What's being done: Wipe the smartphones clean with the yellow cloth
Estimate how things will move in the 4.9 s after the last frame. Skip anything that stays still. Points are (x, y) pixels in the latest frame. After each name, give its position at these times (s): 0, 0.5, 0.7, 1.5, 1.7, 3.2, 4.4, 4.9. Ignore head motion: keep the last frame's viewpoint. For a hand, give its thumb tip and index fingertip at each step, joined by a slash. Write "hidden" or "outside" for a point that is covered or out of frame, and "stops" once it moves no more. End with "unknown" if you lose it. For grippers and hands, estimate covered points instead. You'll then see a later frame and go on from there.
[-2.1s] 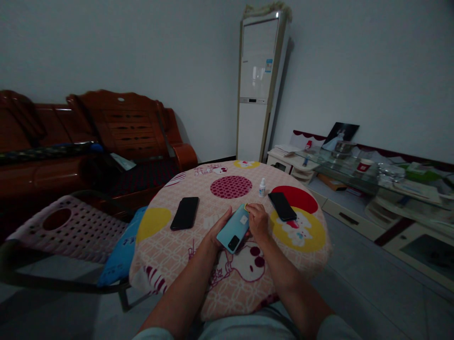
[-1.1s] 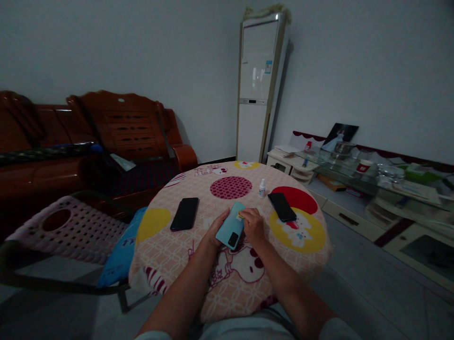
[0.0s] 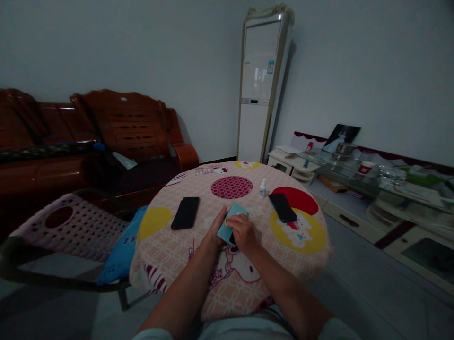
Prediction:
teal-backed smartphone: (233, 223) (231, 221) (229, 221) (223, 217) (221, 215) (220, 214) (224, 216) (224, 217)
small yellow cloth: (227, 223) (217, 234) (224, 229) (229, 224) (228, 225) (230, 224) stops
left hand: (228, 208)/(239, 213) (226, 208)/(243, 214) (226, 208)/(241, 212) (218, 206)/(232, 206) (214, 206)/(228, 203) (211, 205)/(225, 202) (217, 205)/(232, 205) (217, 205)/(232, 204)
right hand: (231, 224)/(222, 224) (224, 237)/(214, 241) (229, 232)/(219, 235) (236, 227)/(226, 227) (235, 229)/(224, 229) (234, 226)/(226, 229) stops

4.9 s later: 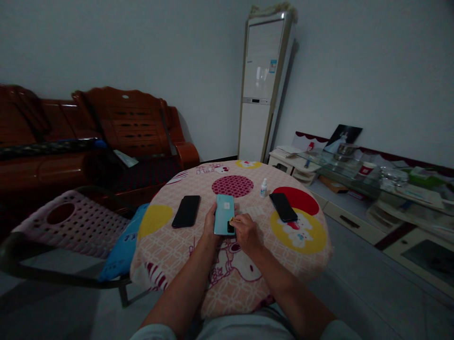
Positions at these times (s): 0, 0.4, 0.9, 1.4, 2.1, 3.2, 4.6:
teal-backed smartphone: (225, 215) (226, 215) (223, 215) (224, 216) (222, 214) (225, 216) (234, 225)
small yellow cloth: (232, 221) (231, 221) (228, 225) (232, 223) (230, 224) (231, 222) (252, 208)
left hand: (218, 203)/(233, 203) (219, 204)/(234, 204) (217, 204)/(231, 203) (218, 204)/(232, 203) (213, 203)/(227, 202) (219, 204)/(233, 204) (234, 209)/(249, 214)
right hand: (235, 223)/(227, 226) (233, 223)/(226, 226) (231, 229)/(223, 233) (235, 224)/(227, 227) (233, 227)/(226, 231) (233, 224)/(227, 227) (257, 210)/(248, 208)

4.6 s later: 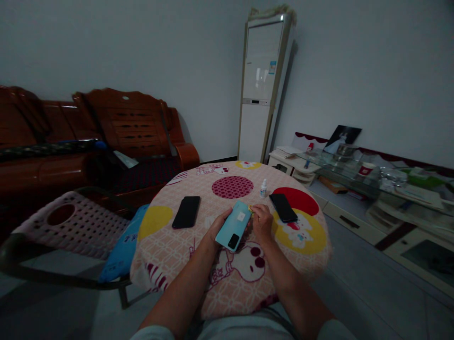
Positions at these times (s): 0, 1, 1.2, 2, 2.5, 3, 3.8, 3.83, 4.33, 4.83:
teal-backed smartphone: (234, 226) (237, 230) (236, 227) (223, 217) (227, 221) (232, 225) (232, 225) (232, 226) (223, 218) (223, 215)
small yellow cloth: (251, 209) (231, 224) (227, 227) (221, 232) (230, 225) (227, 227) (234, 219) (235, 218) (228, 228) (235, 232)
left hand: (233, 210)/(248, 215) (233, 208)/(236, 218) (228, 206)/(234, 218) (218, 204)/(234, 207) (223, 205)/(239, 208) (228, 206)/(234, 213) (228, 206)/(240, 209) (229, 206)/(241, 209) (217, 205)/(232, 206) (215, 204)/(228, 202)
right hand: (257, 211)/(247, 208) (232, 220)/(227, 224) (227, 226)/(222, 231) (222, 238)/(216, 238) (233, 225)/(226, 226) (228, 227)/(223, 229) (236, 221)/(230, 222) (236, 220)/(231, 221) (233, 228)/(225, 232) (241, 226)/(234, 228)

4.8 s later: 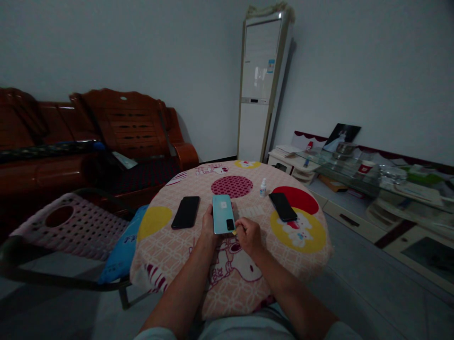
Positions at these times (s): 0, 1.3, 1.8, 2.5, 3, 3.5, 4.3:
teal-backed smartphone: (223, 214) (280, 203) stops
small yellow cloth: (235, 231) (285, 218) hidden hidden hidden hidden hidden
left hand: (214, 204)/(227, 202) (229, 208)/(231, 206) stops
right hand: (240, 225)/(233, 227) (290, 209)/(287, 216) unknown

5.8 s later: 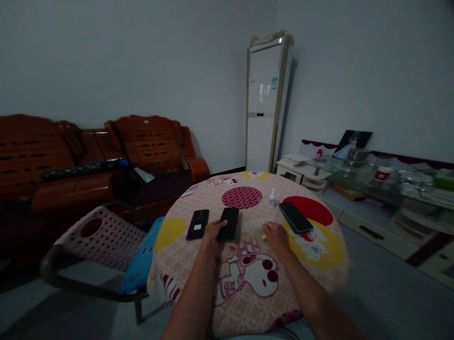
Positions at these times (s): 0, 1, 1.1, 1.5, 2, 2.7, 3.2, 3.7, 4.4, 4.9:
small yellow cloth: (264, 236) (261, 235) (265, 227) (242, 219) (260, 208) (263, 214) (255, 214) (260, 212) stops
black smartphone: (228, 224) (243, 221) (245, 222) (249, 222) (255, 234) (254, 231) (251, 226) (253, 231) stops
left hand: (228, 221)/(227, 220) (234, 216)/(247, 216) (235, 217)/(248, 216) (243, 218)/(249, 220) (249, 219)/(261, 224) (245, 218)/(260, 222) (240, 216)/(252, 218) (244, 217)/(258, 222) stops
right hand: (264, 225)/(264, 232) (263, 236)/(258, 234) (265, 228)/(261, 226) (246, 224)/(239, 220) (261, 216)/(254, 209) (265, 214)/(259, 212) (259, 221)/(252, 219) (262, 216)/(256, 218) (262, 218)/(254, 215) (265, 215)/(258, 214)

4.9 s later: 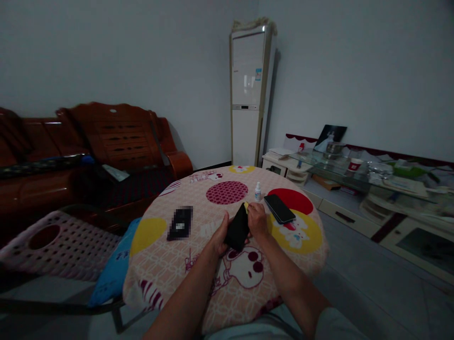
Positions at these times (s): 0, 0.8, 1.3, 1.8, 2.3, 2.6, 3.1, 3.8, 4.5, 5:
small yellow cloth: (246, 206) (226, 228) (219, 231) (228, 226) (225, 228) (221, 232) (227, 223) (227, 225) (232, 218) (233, 217)
black smartphone: (238, 228) (225, 217) (224, 215) (220, 214) (219, 215) (225, 215) (232, 218) stops
left hand: (229, 213)/(246, 218) (215, 212)/(223, 213) (210, 212)/(226, 210) (203, 212)/(221, 207) (203, 212)/(220, 207) (208, 211)/(226, 209) (219, 211)/(232, 215) (222, 211)/(234, 214) (220, 211)/(235, 213) (218, 210)/(234, 212)
right hand: (250, 209)/(243, 209) (231, 232)/(223, 233) (224, 236)/(218, 237) (232, 231)/(224, 231) (228, 232)/(222, 234) (226, 235)/(220, 237) (229, 224)/(223, 225) (231, 227)/(226, 230) (235, 222)/(229, 224) (237, 223)/(230, 225)

